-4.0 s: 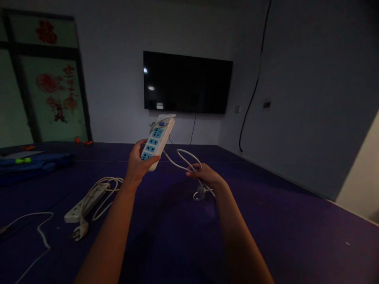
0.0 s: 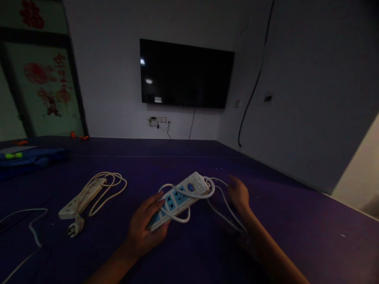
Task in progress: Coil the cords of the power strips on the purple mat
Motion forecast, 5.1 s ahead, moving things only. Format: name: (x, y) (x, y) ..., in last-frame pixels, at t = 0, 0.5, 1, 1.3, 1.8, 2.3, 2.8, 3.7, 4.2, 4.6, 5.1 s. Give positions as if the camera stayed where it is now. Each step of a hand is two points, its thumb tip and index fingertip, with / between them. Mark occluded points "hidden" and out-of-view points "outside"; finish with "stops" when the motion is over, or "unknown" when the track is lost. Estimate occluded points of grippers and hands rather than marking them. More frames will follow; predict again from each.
white power strip with blue sockets: (179, 200) (200, 225) (179, 199) (165, 185) (172, 193) (167, 189) (160, 183) (184, 220) (188, 212) (171, 189) (165, 188)
left hand: (163, 218)/(164, 203) (175, 245)/(178, 224) (163, 222)/(160, 205) (156, 204)/(154, 190) (159, 208)/(161, 191) (154, 203)/(157, 188) (152, 197)/(151, 183) (168, 227)/(176, 207) (173, 228)/(174, 204) (163, 202)/(158, 189) (158, 202)/(154, 190)
right hand: (228, 184)/(225, 177) (188, 207)/(179, 201) (193, 196)/(191, 198) (185, 205)/(182, 204) (188, 209)/(183, 208) (195, 199)/(189, 194) (202, 187)/(204, 193) (204, 192)/(201, 191) (196, 197)/(192, 199) (189, 204)/(184, 195) (189, 216)/(179, 212)

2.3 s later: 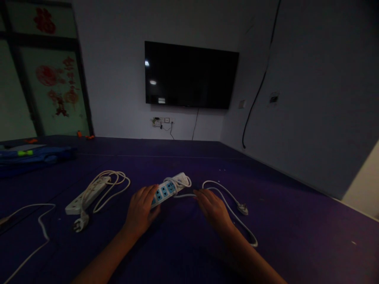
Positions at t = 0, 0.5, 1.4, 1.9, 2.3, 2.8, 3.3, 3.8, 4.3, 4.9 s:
white power strip with blue sockets: (169, 189) (162, 183) (186, 219) (190, 211) (173, 188) (167, 188) (170, 192) (170, 191) (171, 192) (186, 212)
left hand: (156, 202)/(159, 187) (154, 196)/(154, 182) (170, 226)/(178, 207) (175, 226)/(176, 203) (165, 201)/(161, 188) (160, 201)/(157, 189) (162, 204)/(160, 193) (162, 204)/(161, 191) (163, 206)/(163, 189) (170, 224)/(179, 205)
right hand: (197, 199)/(191, 194) (205, 188)/(206, 194) (206, 192)/(204, 191) (199, 198)/(194, 200) (191, 204)/(186, 195) (191, 216)/(181, 212) (186, 219)/(178, 216) (188, 213)/(176, 208) (194, 207)/(187, 205) (198, 197)/(199, 191)

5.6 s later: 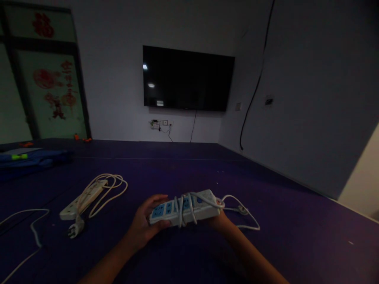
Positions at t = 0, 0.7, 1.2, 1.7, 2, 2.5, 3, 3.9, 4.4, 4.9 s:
white power strip with blue sockets: (185, 210) (155, 186) (174, 202) (174, 202) (183, 219) (190, 255) (180, 215) (182, 219) (173, 201) (183, 214)
left hand: (170, 223)/(166, 199) (152, 197)/(146, 189) (166, 215)/(166, 199) (164, 215)/(167, 199) (170, 230)/(175, 209) (169, 257)/(178, 220) (162, 216)/(168, 203) (167, 221)/(168, 207) (160, 207)/(161, 199) (166, 218)/(167, 205)
right hand: (194, 208)/(188, 204) (193, 209)/(185, 208) (203, 203)/(193, 197) (195, 208)/(192, 202) (208, 190)/(208, 191) (217, 183)/(217, 185) (212, 194)/(211, 194) (222, 179)/(219, 182) (237, 189)/(235, 184) (192, 199)/(188, 183)

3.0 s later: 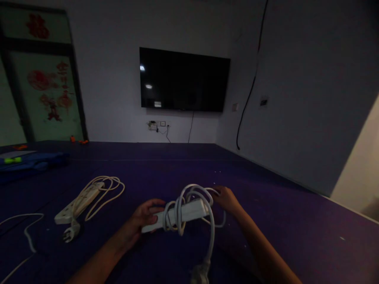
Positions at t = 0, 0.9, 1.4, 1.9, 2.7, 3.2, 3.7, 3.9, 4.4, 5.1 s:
white power strip with blue sockets: (177, 215) (179, 219) (170, 202) (180, 214) (193, 239) (175, 202) (162, 192) (159, 191) (172, 203) (189, 242)
left hand: (158, 218)/(165, 204) (164, 222)/(164, 208) (156, 208)/(158, 200) (162, 219)/(164, 207) (169, 248)/(174, 218) (163, 213)/(158, 200) (158, 207)/(150, 200) (155, 206)/(149, 199) (162, 218)/(163, 205) (171, 255)/(173, 224)
right hand: (209, 194)/(208, 194) (218, 179)/(215, 182) (233, 189)/(231, 184) (189, 199)/(185, 183) (194, 192)/(191, 198) (192, 203)/(186, 202) (181, 218)/(177, 220) (181, 216)/(179, 221) (189, 209)/(190, 206) (192, 211)/(194, 208)

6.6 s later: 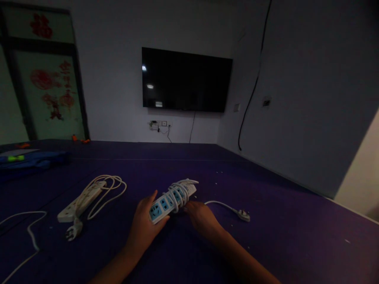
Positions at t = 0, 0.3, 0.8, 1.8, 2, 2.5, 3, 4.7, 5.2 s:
white power strip with blue sockets: (173, 200) (173, 199) (148, 183) (187, 216) (173, 197) (165, 193) (173, 202) hidden hidden
left hand: (165, 215)/(158, 193) (166, 215)/(159, 201) (146, 196)/(138, 190) (170, 238)/(172, 213) (164, 214)/(164, 201) (163, 209)/(157, 200) (169, 218)/(164, 206) (175, 236)/(179, 210) (175, 236)/(181, 213)
right hand: (187, 211)/(184, 214) (187, 211)/(184, 214) (194, 205)/(190, 206) (196, 201)/(193, 205) (192, 206)/(185, 199) (183, 220)/(171, 216) (186, 211)/(189, 196) unknown

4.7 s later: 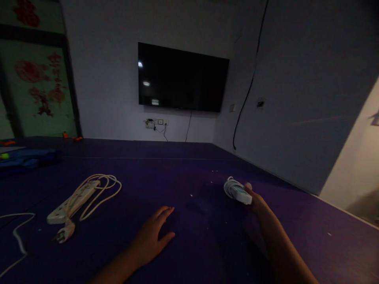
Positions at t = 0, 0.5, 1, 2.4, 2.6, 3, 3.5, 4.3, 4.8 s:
plain off-white power strip: (75, 202) (75, 202) (75, 202) (75, 202) (74, 202) (75, 200) (122, 176) (154, 186) (154, 196)
left hand: (170, 235)/(175, 209) (170, 235)/(176, 212) (170, 235)/(176, 214) (103, 191)/(87, 186) (95, 189)/(75, 192) (84, 202)/(70, 207) (121, 179)/(120, 177) (148, 198)/(146, 184) (149, 204)/(148, 193)

